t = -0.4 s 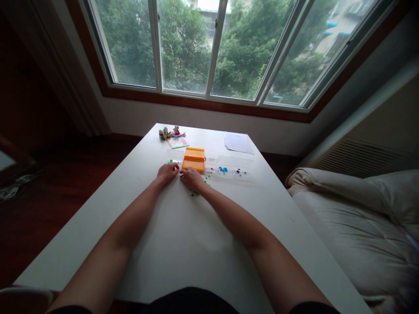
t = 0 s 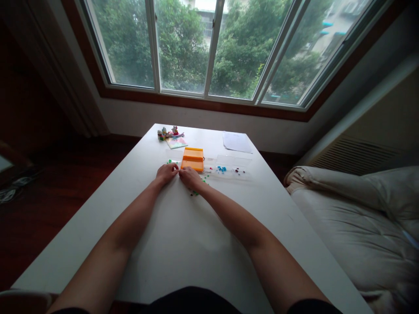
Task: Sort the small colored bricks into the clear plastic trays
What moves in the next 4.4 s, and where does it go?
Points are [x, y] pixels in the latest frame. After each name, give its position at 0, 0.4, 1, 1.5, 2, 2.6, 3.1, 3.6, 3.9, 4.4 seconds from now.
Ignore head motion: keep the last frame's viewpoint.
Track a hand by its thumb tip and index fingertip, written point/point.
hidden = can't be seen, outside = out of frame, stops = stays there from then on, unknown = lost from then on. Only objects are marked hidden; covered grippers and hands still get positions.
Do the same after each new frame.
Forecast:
small dark brick: [180, 175] [180, 175] [181, 173] [181, 172] [182, 171] [195, 169] [207, 166] [238, 169] hidden hidden
small dark brick: hidden hidden hidden hidden hidden [181, 174] [207, 167] [237, 170] [235, 170] hidden
right hand: [182, 175]/[181, 175] [182, 175]/[180, 175] [183, 173]/[181, 174] [183, 174]/[180, 172] [184, 173]/[183, 174] [182, 179]/[181, 179] [209, 166]/[208, 166] [241, 168]/[241, 168] [239, 169]/[238, 169] [215, 172]/[214, 173]

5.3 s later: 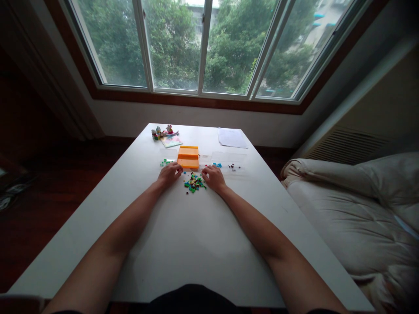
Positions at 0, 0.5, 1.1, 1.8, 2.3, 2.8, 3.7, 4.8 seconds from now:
small blue brick: hidden hidden hidden [202, 176] [203, 175] [205, 173] [219, 163] hidden
right hand: [204, 174]/[203, 175] [200, 178]/[196, 177] [202, 179]/[199, 178] [204, 178]/[201, 177] [204, 179]/[202, 177] [206, 174]/[204, 175] [221, 163]/[219, 162] [199, 178]/[197, 176]

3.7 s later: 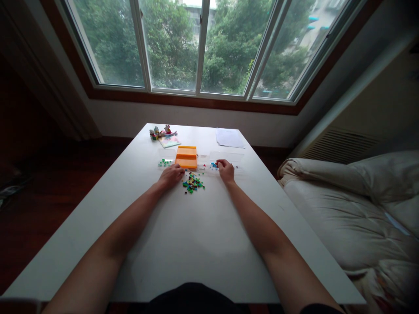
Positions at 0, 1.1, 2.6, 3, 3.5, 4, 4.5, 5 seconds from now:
right hand: [219, 163]/[217, 161] [197, 178]/[195, 176] [206, 177]/[199, 180] [205, 178]/[202, 178] [205, 181]/[202, 178] [202, 178]/[201, 179] stops

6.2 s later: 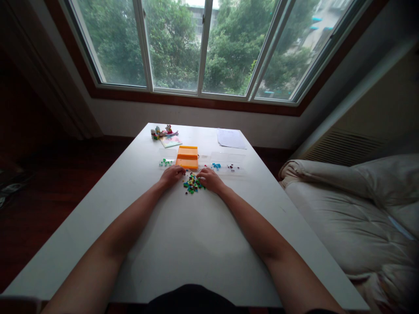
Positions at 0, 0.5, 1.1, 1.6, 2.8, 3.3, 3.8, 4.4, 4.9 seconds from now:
small green brick: hidden hidden [199, 176] [200, 176] [186, 167] [172, 156] hidden hidden hidden
left hand: [181, 173]/[185, 175] [182, 174]/[185, 174] [182, 173]/[185, 174] [183, 173]/[185, 174] [157, 162]/[160, 160] [157, 161]/[161, 160] [170, 165]/[173, 163] [186, 176]/[189, 176] [186, 176]/[189, 175]
right hand: [201, 180]/[197, 179] [199, 180]/[197, 180] [201, 177]/[199, 179] [202, 179]/[199, 178] [188, 166]/[186, 168] [175, 157]/[171, 157] [201, 166]/[197, 166] [206, 169]/[201, 168] [202, 173]/[199, 174]

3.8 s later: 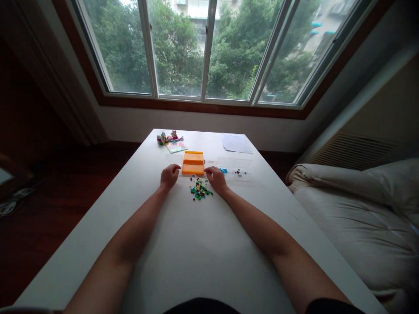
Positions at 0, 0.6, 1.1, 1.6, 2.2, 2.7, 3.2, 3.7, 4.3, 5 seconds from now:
left hand: [177, 170]/[180, 169] [193, 182]/[196, 182] [193, 182]/[196, 181] [194, 181]/[195, 181] [191, 180]/[194, 180] [193, 182]/[198, 181] [192, 183]/[197, 181] stops
right hand: [208, 172]/[204, 171] [213, 174]/[208, 173] [209, 179]/[205, 180] [216, 183]/[212, 183] [209, 182]/[205, 181] stops

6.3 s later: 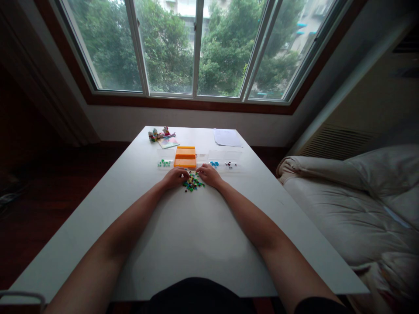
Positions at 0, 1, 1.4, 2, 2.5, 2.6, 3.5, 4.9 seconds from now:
left hand: [188, 179]/[189, 179] [177, 172]/[179, 172] [180, 173]/[182, 171] [178, 174]/[182, 176] [181, 176]/[182, 175] stops

